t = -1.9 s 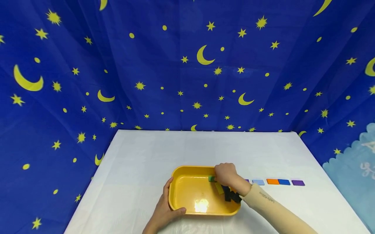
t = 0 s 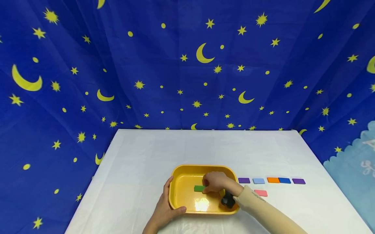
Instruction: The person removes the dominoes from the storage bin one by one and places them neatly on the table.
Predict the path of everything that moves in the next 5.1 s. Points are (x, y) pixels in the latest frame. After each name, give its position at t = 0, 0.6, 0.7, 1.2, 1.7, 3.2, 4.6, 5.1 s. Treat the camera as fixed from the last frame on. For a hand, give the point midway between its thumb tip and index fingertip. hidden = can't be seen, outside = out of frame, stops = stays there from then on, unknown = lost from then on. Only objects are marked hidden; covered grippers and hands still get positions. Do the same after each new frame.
green domino: (199, 189) (199, 185) (201, 183) (223, 168) (253, 172) (274, 191) hidden (274, 192)
right hand: (203, 191) (203, 185) (204, 183) (227, 169) (257, 174) (282, 195) (223, 177) (218, 177)

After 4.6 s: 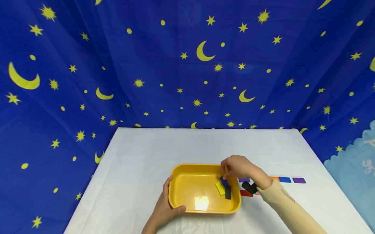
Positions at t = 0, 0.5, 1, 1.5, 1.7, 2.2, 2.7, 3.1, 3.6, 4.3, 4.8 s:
yellow domino: (220, 189) (220, 189) (219, 191) (209, 195) (209, 196) (206, 194) (203, 192) (203, 192) (202, 192) (200, 190) (207, 182)
right hand: (223, 176) (218, 176) (216, 183) (207, 189) (206, 191) (210, 197) (207, 192) (207, 192) (207, 193) (204, 190) (212, 181)

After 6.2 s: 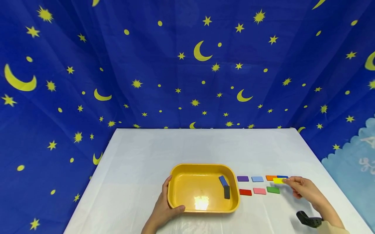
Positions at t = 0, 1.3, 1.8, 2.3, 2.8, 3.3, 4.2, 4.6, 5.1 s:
yellow domino: (279, 181) hidden (285, 190) stops
black domino: (227, 192) (227, 192) (227, 192) (227, 192) (227, 192) (227, 192) (215, 196) (210, 198) (193, 197)

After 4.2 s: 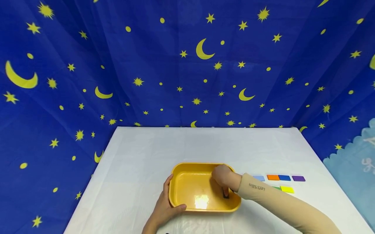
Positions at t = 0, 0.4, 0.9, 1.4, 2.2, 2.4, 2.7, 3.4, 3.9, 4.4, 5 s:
black domino: (216, 195) (211, 197) (194, 196) (194, 194) (192, 196) (192, 197) (192, 197) (191, 191) (222, 167) (278, 169) (306, 190)

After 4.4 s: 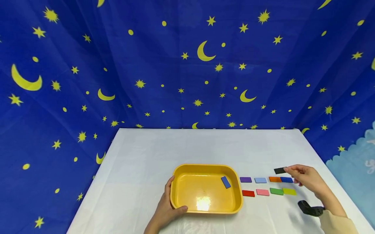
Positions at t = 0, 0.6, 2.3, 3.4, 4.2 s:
black domino: (280, 170) (308, 192) stops
blue domino: (226, 182) (226, 182) (226, 182) hidden (203, 185)
right hand: (283, 171) (312, 193) (302, 178) (219, 185) (207, 191)

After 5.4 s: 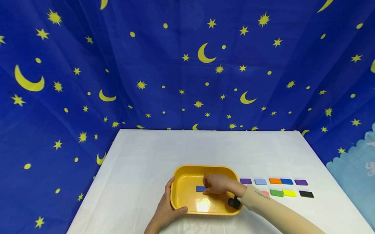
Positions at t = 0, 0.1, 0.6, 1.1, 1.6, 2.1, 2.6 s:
blue domino: (201, 189) (201, 189) (201, 189) (201, 186) (217, 172) (250, 195) (250, 208)
right hand: (203, 190) (203, 190) (204, 192) (205, 188) (221, 176) (254, 198) (255, 211)

